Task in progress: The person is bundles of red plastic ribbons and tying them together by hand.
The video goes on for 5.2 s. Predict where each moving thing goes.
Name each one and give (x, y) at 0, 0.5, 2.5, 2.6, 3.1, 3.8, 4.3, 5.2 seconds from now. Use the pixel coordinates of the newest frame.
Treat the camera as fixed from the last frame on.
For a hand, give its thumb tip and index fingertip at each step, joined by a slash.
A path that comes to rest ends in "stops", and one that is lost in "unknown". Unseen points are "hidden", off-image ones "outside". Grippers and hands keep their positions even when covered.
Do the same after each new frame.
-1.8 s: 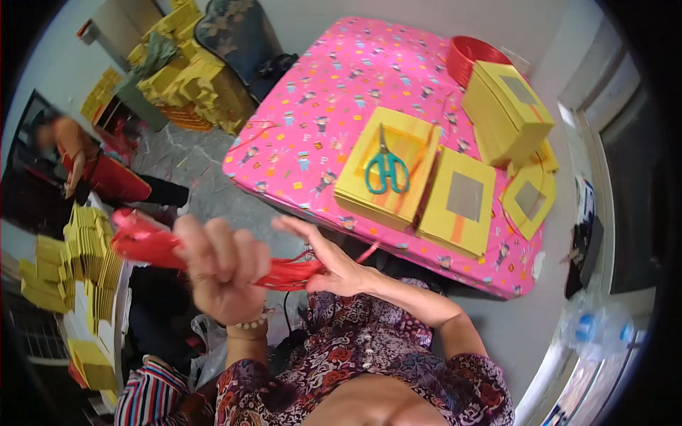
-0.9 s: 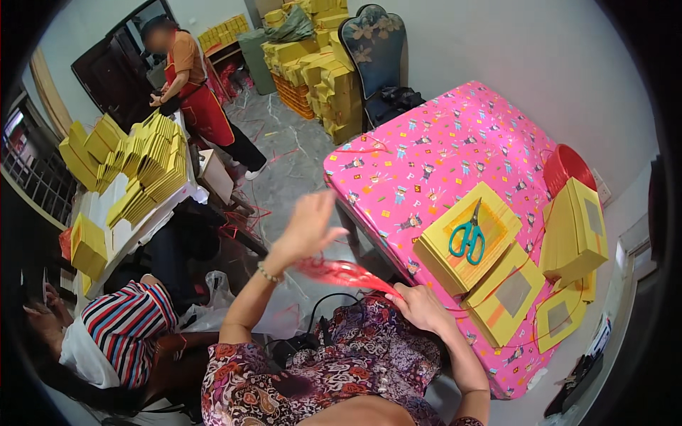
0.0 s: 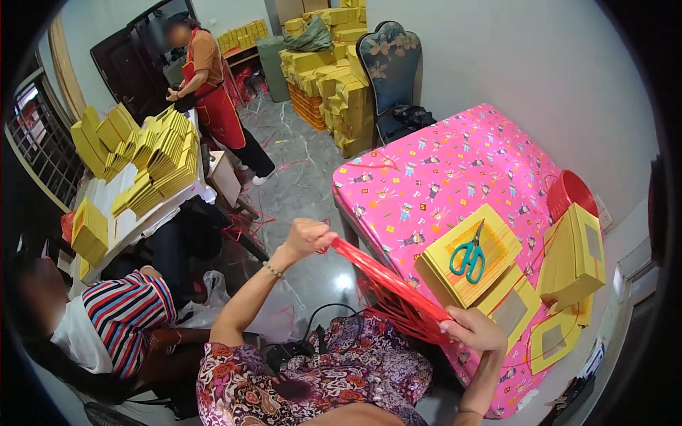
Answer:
bundle of red plastic ribbons: (392, 285) (406, 314) (413, 291) (414, 292) (423, 300) (430, 267) (446, 252) (318, 234)
left hand: (338, 239)/(319, 240) (409, 285)/(420, 277) (381, 282)/(390, 276) (372, 282)/(379, 273) (399, 298)/(411, 288) (421, 273)/(427, 280) (437, 272)/(446, 257) (269, 141)/(272, 159)
right hand: (443, 324)/(449, 333) (408, 303)/(412, 301) (444, 315)/(451, 309) (447, 312)/(455, 309) (441, 314)/(450, 310) (474, 288)/(478, 286) (450, 261)/(449, 257) (358, 322)/(363, 322)

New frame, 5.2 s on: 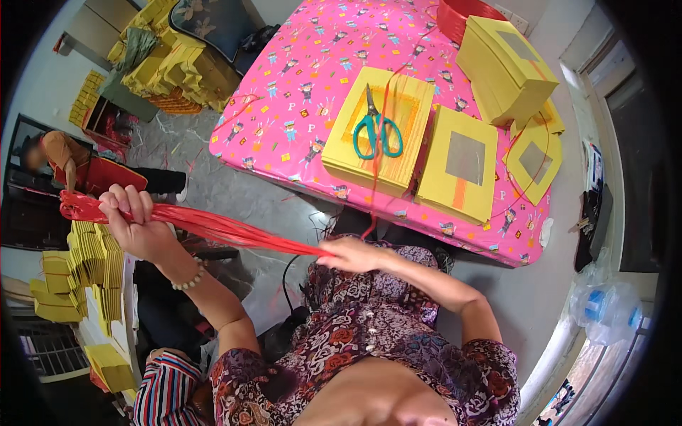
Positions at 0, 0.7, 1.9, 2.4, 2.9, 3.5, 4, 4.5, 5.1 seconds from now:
bundle of red plastic ribbons: (208, 226) (334, 235) (348, 222) (328, 220) (356, 222) (351, 221) (367, 224) (362, 206) (357, 159)
left hand: (103, 200)/(117, 210) (332, 221)/(319, 221) (321, 211)/(308, 217) (265, 191)/(270, 178) (330, 232)/(311, 234) (319, 226)/(314, 208) (354, 240)/(357, 236) (358, 220)/(364, 224) (359, 180)/(365, 169)
right hand: (320, 263)/(327, 257) (328, 227)/(332, 220) (374, 233)/(384, 230) (369, 223)/(379, 219) (384, 227)/(392, 224) (395, 218)/(404, 206) (388, 229)/(400, 214) (370, 215)/(373, 200) (368, 152)/(360, 146)

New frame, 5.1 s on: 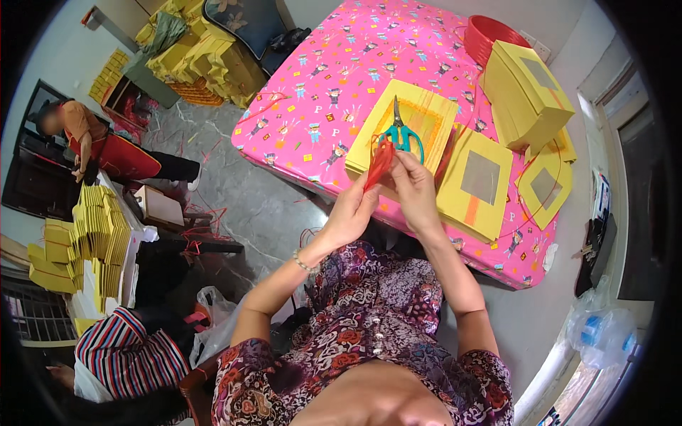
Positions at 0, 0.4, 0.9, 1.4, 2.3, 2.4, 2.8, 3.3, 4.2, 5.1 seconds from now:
bundle of red plastic ribbons: (378, 167) (308, 168) (213, 219) (303, 225) (299, 213) (305, 211) (345, 239) (303, 213) (359, 224) (353, 180)
left hand: (378, 187)/(384, 178) (326, 172)/(340, 170) (96, 191)/(114, 206) (294, 199)/(287, 174) (204, 182)/(209, 201) (220, 182)/(228, 186) (335, 214)/(327, 218) (191, 192)/(197, 206) (325, 231)/(318, 233) (354, 196)/(366, 200)
right hand: (390, 162)/(382, 155) (347, 192)/(352, 159) (318, 270)/(322, 265) (329, 232)/(337, 226) (369, 237)/(377, 234) (368, 229)/(377, 228) (337, 233)/(346, 228) (379, 233)/(389, 223) (400, 229)/(409, 219) (410, 184)/(405, 170)

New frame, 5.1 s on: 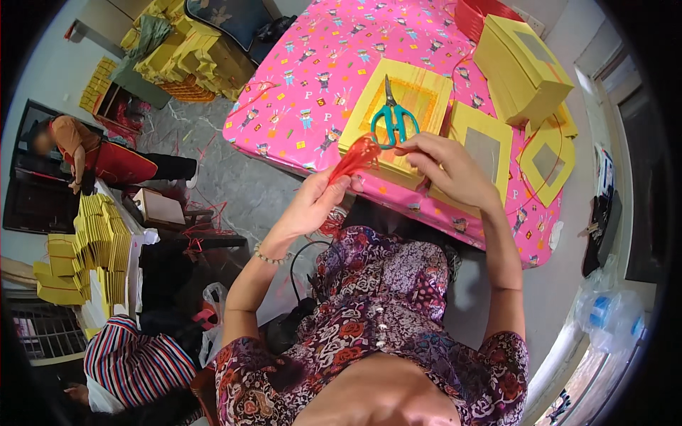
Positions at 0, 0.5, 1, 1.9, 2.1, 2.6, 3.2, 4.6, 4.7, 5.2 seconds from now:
bundle of red plastic ribbons: (347, 165) (361, 151) (253, 203) (324, 208) (319, 211) (294, 203) (322, 215) (333, 212) (338, 208) (357, 209)
left hand: (350, 182)/(362, 185) (371, 166)/(374, 155) (160, 153)/(186, 173) (340, 210)/(332, 196) (297, 194)/(291, 202) (211, 176)/(215, 176) (281, 202)/(266, 214) (299, 235)/(297, 243) (296, 231)/(294, 234) (339, 231)/(328, 198)
right hand: (407, 166)/(401, 151) (373, 150)/(364, 134) (307, 252)/(307, 233) (339, 216)/(338, 206) (334, 225)/(343, 217) (360, 222)/(374, 214) (368, 232)/(377, 221) (391, 210)/(395, 196) (404, 203)/(407, 191) (409, 197)/(408, 188)

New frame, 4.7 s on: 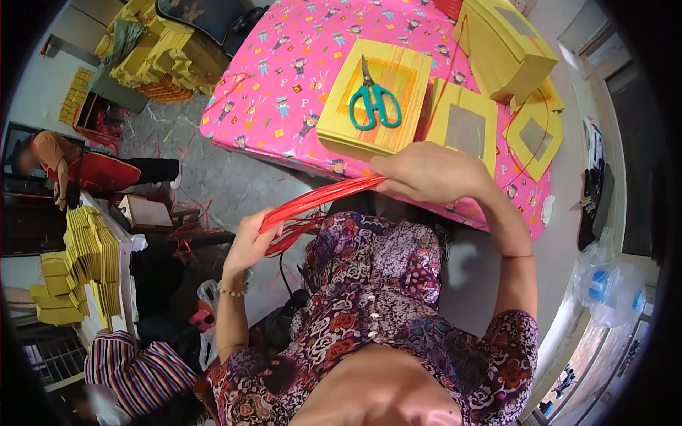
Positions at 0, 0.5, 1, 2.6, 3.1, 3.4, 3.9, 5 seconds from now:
bundle of red plastic ribbons: (320, 198) (339, 197) (339, 152) (203, 178) (230, 237) (191, 258) (237, 228) (295, 188)
left hand: (279, 225)/(278, 228) (323, 221)/(309, 188) (344, 167)/(349, 182) (217, 162)/(251, 171) (114, 250)/(150, 255) (79, 295)/(101, 296) (164, 197)/(154, 185) (203, 192)/(211, 200)
right hand: (387, 187)/(390, 174) (392, 181)/(390, 171) (389, 137)/(393, 128) (334, 87)/(327, 88) (275, 251)/(265, 221) (294, 242)/(290, 230) (337, 196)/(338, 190) (370, 193)/(380, 184)

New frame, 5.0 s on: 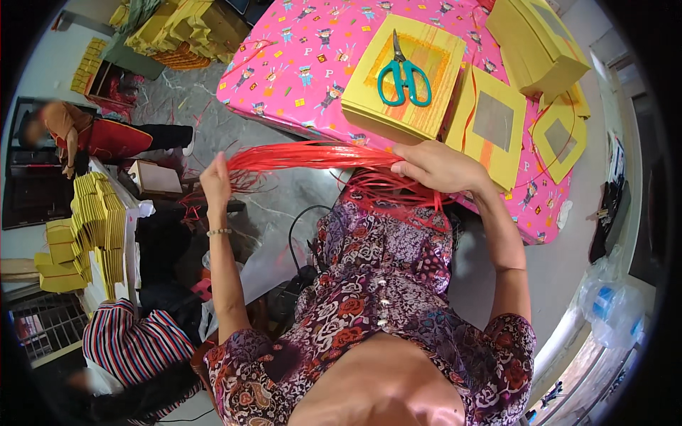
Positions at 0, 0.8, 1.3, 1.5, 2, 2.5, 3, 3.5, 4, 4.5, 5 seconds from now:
bundle of red plastic ribbons: (314, 157) (378, 198) (329, 158) (347, 160) (365, 164) (361, 142) (357, 116) (377, 79) (257, 148) (208, 177) (300, 171)
left hand: (217, 155)/(224, 164) (359, 154)/(354, 171) (229, 156)/(231, 165) (260, 137)/(268, 132) (335, 178)/(327, 182) (376, 178)/(383, 155) (359, 128)/(372, 133) (381, 96)/(387, 88) (157, 94)/(180, 108) (73, 182)/(86, 187) (278, 146)/(264, 117)
right hand: (394, 170)/(405, 162) (366, 181)/(375, 172) (411, 168)/(422, 160) (397, 166)/(405, 155) (401, 173)/(410, 161) (393, 177)/(394, 172) (418, 103)/(417, 97) (390, 84)/(381, 77) (309, 200)/(315, 192) (336, 191)/(339, 180) (340, 173)/(344, 166)

